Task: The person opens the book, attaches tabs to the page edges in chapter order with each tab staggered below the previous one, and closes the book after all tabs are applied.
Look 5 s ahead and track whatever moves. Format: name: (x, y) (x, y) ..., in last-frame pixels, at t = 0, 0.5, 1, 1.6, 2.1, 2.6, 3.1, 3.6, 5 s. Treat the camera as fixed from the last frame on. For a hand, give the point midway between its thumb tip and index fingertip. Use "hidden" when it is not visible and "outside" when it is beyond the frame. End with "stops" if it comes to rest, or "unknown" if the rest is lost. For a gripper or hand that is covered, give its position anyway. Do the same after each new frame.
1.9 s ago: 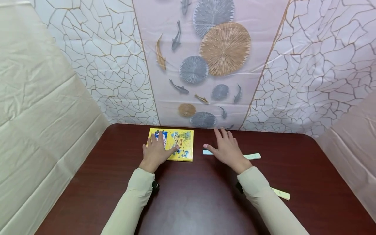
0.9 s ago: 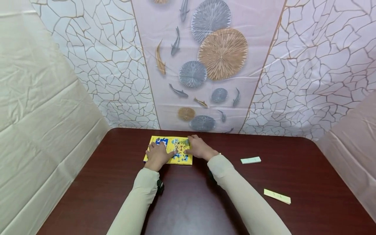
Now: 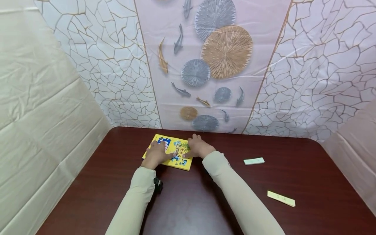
yellow illustrated book: (169, 151) (170, 156) (173, 161) (176, 170) (181, 179) (188, 184) (196, 185) (203, 187) (207, 187)
left hand: (173, 148) (173, 151) (175, 156) (179, 165) (183, 174) (190, 179) (198, 180) (205, 181) (209, 181)
right hand: (190, 149) (188, 158) (189, 168) (193, 180) (202, 167) (207, 165) (211, 164) (215, 163) (218, 165)

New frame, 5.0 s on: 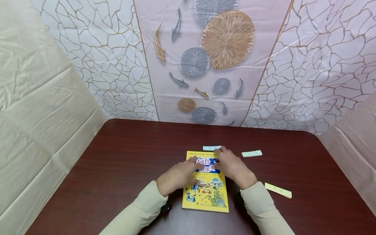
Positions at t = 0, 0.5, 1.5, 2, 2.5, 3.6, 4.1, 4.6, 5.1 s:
yellow sticky tab pad: (278, 190) (278, 190) (279, 188) (278, 188) (270, 181) (262, 178) stops
blue sticky tab pad: (212, 148) (212, 148) (212, 148) (212, 148) (212, 148) (212, 148) (213, 147) (215, 147) (232, 153)
right hand: (217, 158) (226, 151) (277, 186) (278, 187) (270, 180) (227, 147) (216, 148) (218, 147) (236, 154)

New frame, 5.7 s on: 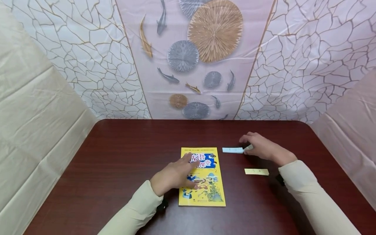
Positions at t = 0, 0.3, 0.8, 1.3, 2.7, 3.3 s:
yellow sticky tab pad: (257, 172) (257, 172) (257, 172) (257, 172) (257, 172) (247, 171)
green sticky tab pad: (251, 146) (252, 148) (256, 152) (240, 158) (236, 161) (236, 161)
right hand: (245, 147) (253, 149) (257, 153) (241, 159) (250, 163) (250, 172)

